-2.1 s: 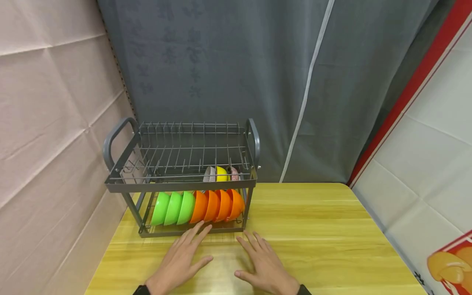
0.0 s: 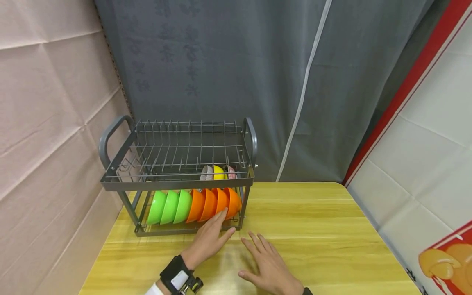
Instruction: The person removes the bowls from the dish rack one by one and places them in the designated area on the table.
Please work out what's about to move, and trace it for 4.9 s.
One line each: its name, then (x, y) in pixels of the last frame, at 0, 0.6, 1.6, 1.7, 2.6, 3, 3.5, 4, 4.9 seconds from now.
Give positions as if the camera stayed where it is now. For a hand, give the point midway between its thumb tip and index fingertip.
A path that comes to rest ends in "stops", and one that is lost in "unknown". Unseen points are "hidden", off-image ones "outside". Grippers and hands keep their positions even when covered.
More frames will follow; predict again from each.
orange plastic bowl: (234, 202) (234, 202) (234, 201) (234, 201) (231, 203) (230, 203) (229, 204) (228, 206) (224, 215)
left hand: (233, 220) (234, 214) (231, 213) (231, 212) (229, 214) (228, 214) (226, 215) (225, 218) (221, 230)
right hand: (242, 257) (243, 258) (244, 256) (244, 255) (243, 247) (243, 244) (241, 242) (238, 238) (233, 232)

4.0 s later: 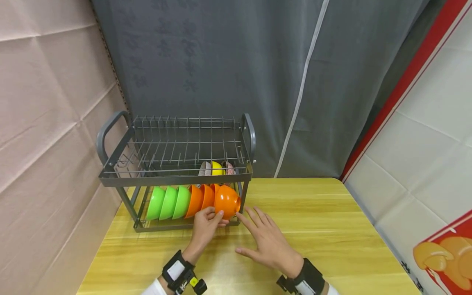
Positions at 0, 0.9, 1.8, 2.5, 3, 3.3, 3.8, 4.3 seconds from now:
orange plastic bowl: (226, 202) (223, 210) (221, 220) (212, 223) (205, 225) (203, 225) (207, 227) (210, 228)
left hand: (223, 213) (220, 224) (217, 235) (208, 243) (200, 248) (198, 248) (201, 251) (203, 254)
right hand: (237, 233) (232, 227) (231, 227) (220, 234) (210, 245) (208, 246) (211, 247) (219, 254)

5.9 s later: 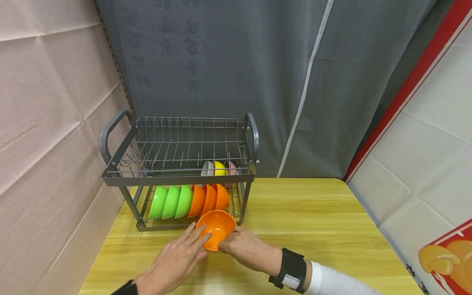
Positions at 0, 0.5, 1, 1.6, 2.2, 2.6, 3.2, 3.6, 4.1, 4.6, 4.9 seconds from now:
orange plastic bowl: (217, 229) (219, 230) (223, 230) (234, 229) (248, 226) (257, 223) (268, 215) (270, 212) (268, 207) (270, 201) (271, 198)
left hand: (209, 246) (216, 254) (218, 258) (223, 260) (234, 260) (242, 262) (258, 267) (264, 263) (264, 264) (266, 262) (267, 260)
right hand: (225, 257) (226, 258) (233, 258) (243, 256) (253, 255) (263, 250) (273, 240) (273, 234) (269, 226) (270, 219) (271, 215)

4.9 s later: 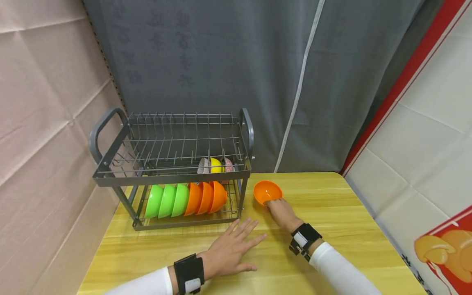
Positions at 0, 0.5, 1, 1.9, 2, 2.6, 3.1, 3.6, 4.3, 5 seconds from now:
right hand: (268, 211) (269, 207) (269, 208) (269, 208) (268, 207) (269, 208) (267, 209) (266, 204) (263, 201) (258, 202)

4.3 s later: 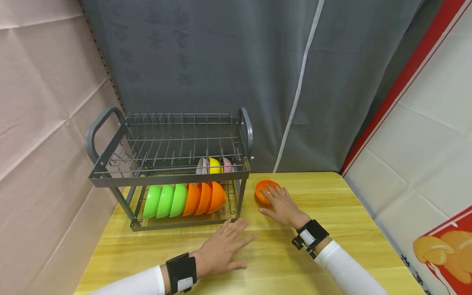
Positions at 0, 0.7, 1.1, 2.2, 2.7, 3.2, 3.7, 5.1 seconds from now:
left hand: (254, 254) (246, 249) (241, 247) unknown
right hand: (262, 201) (257, 203) (253, 209) (239, 228) (233, 239) (233, 242) unknown

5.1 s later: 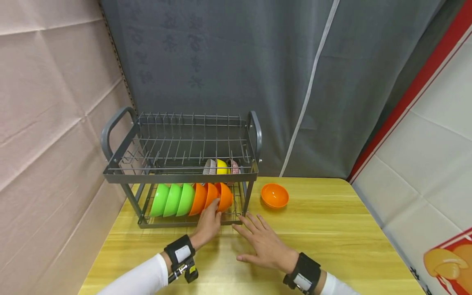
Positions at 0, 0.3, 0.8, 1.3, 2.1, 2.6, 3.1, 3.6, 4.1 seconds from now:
orange plastic bowl: (225, 197) (225, 198) (226, 197) (231, 198) (234, 208) (231, 214) stops
left hand: (221, 207) (221, 208) (222, 207) (227, 208) (232, 219) (233, 229) (230, 235) (222, 237) (227, 238)
right hand: (235, 243) (236, 242) (239, 240) (238, 236) (238, 224) (235, 225) (229, 229) (225, 235) (228, 238)

